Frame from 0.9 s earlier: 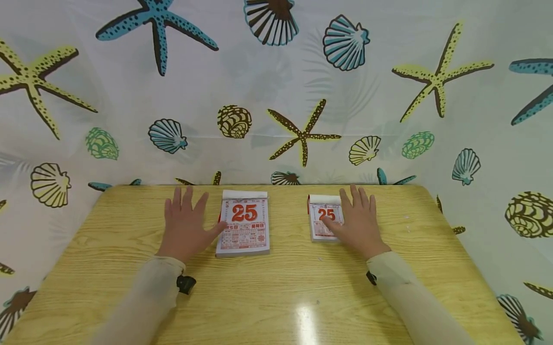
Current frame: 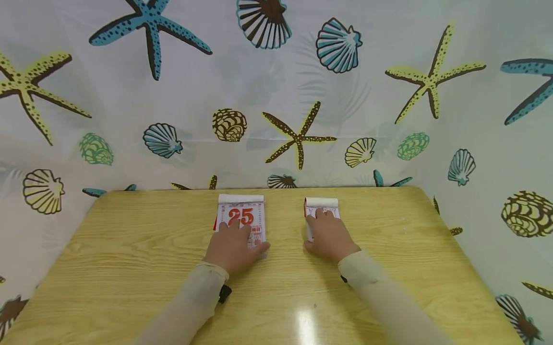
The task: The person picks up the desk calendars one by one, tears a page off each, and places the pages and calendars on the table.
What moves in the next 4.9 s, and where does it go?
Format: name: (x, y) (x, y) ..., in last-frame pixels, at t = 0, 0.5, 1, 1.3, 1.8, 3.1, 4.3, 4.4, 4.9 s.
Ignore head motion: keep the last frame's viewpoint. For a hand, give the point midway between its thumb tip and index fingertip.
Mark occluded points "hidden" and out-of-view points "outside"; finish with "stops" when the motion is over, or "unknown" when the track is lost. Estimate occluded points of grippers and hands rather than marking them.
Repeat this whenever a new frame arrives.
large tear-off desk calendar: (242, 222) (242, 223) (241, 222) (242, 223) (240, 223) (248, 237) (277, 220) (277, 221) (269, 224)
small tear-off desk calendar: (322, 215) (322, 215) (322, 215) (322, 217) (342, 214) (345, 218) stops
left hand: (247, 232) (248, 231) (247, 235) (247, 235) (246, 233) (221, 200) (243, 199) (243, 199) (238, 206)
right hand: (290, 224) (290, 224) (293, 226) (293, 228) (311, 225) (297, 226) (279, 196) (277, 197) (255, 234)

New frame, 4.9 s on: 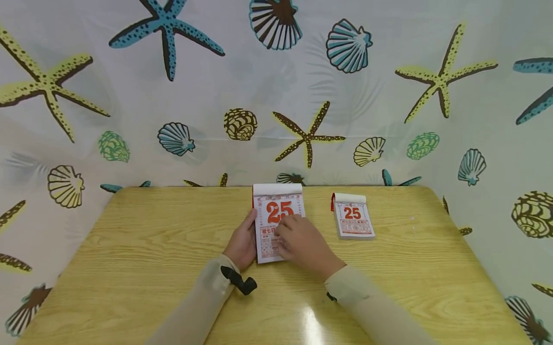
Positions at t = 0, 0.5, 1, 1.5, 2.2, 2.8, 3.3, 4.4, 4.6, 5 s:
large calendar page with red 25: hidden hidden (282, 226) (279, 217) (279, 211) (280, 204) (281, 205) (285, 206) (287, 208) (293, 226)
left hand: (248, 203) (250, 203) (248, 204) (251, 211) (253, 209) (255, 202) (254, 201) (258, 201) stops
right hand: (264, 230) (255, 246) (258, 244) (262, 237) (261, 217) (258, 213) (256, 212) (259, 207) (261, 206) (265, 206)

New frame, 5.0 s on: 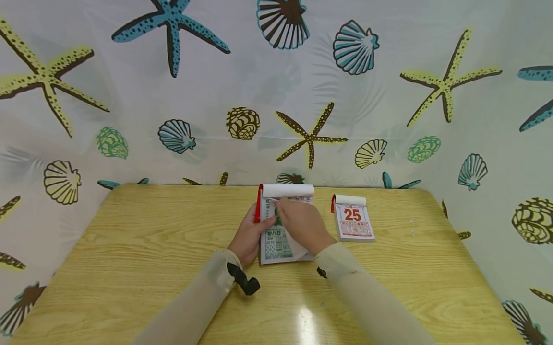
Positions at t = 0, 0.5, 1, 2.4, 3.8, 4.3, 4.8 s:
large tear-off desk calendar: (281, 225) (281, 227) (282, 225) (284, 226) (275, 233) (262, 225) (253, 224)
large calendar page with red 25: (294, 227) (295, 228) (299, 229) (303, 209) (315, 214) (323, 237) (316, 238)
left hand: (260, 203) (258, 204) (259, 203) (257, 205) (249, 208) (238, 204) (229, 204)
right hand: (266, 206) (267, 211) (271, 207) (280, 204) (301, 212) (295, 209) (301, 227)

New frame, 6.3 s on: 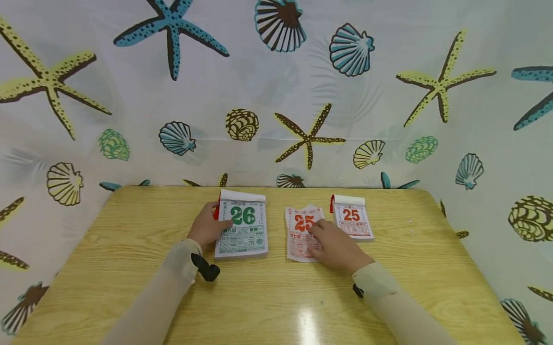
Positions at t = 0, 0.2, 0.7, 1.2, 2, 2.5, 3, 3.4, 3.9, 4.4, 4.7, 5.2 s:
large tear-off desk calendar: (241, 224) (234, 222) (234, 222) (234, 222) (234, 219) (219, 217) stops
large calendar page with red 25: (304, 233) (305, 233) (304, 232) (308, 230) (303, 227) (304, 228) (298, 227) (283, 222) (281, 225) (286, 229) (286, 229) (288, 223)
left hand: (216, 208) (211, 207) (219, 211) (221, 216) (242, 223) (228, 219) (250, 214) (271, 229) (266, 233) (268, 235) (267, 235) (267, 230)
right hand: (290, 233) (291, 234) (293, 233) (292, 237) (291, 236) (291, 237) (285, 234) (272, 233) (272, 233) (320, 216) (340, 210) (342, 202)

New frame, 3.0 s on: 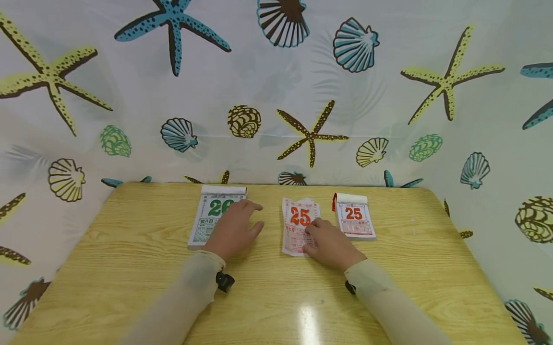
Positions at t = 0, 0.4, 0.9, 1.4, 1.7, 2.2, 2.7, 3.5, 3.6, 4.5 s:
small tear-off desk calendar: (354, 216) (354, 216) (354, 216) (354, 216) (354, 216) (355, 218) (355, 218) (345, 220) (342, 220) (301, 227)
large calendar page with red 25: (300, 226) (284, 221) (282, 223) (285, 226) (285, 226) (284, 223) (267, 236) stops
left hand: (251, 212) (272, 228) (267, 232) (269, 233) (269, 233) (268, 229) (276, 220) (280, 221) (280, 220) (269, 209)
right hand: (287, 233) (274, 231) (274, 231) (322, 215) (342, 209) (344, 200) (341, 195) (337, 193) (335, 192) (298, 194)

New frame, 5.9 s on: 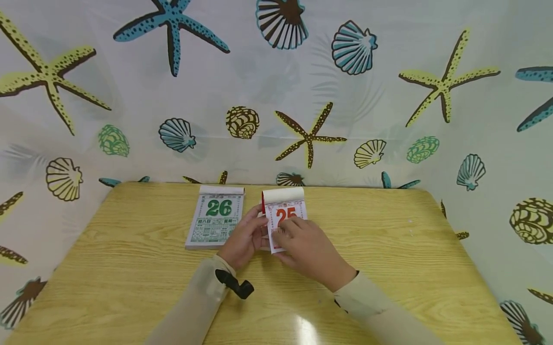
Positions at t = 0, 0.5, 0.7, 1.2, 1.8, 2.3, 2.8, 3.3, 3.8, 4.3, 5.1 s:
small tear-off desk calendar: (286, 219) (286, 220) (287, 221) (290, 219) (289, 222) (290, 223) (294, 224) (294, 225) (295, 226) (296, 229) (297, 230)
left hand: (257, 205) (256, 206) (257, 207) (260, 205) (261, 207) (262, 207) (265, 209) (264, 209) (266, 211) stops
right hand: (261, 238) (260, 241) (262, 240) (270, 225) (268, 214) (270, 215) (272, 220) (272, 220) (274, 222) (277, 224) (279, 227)

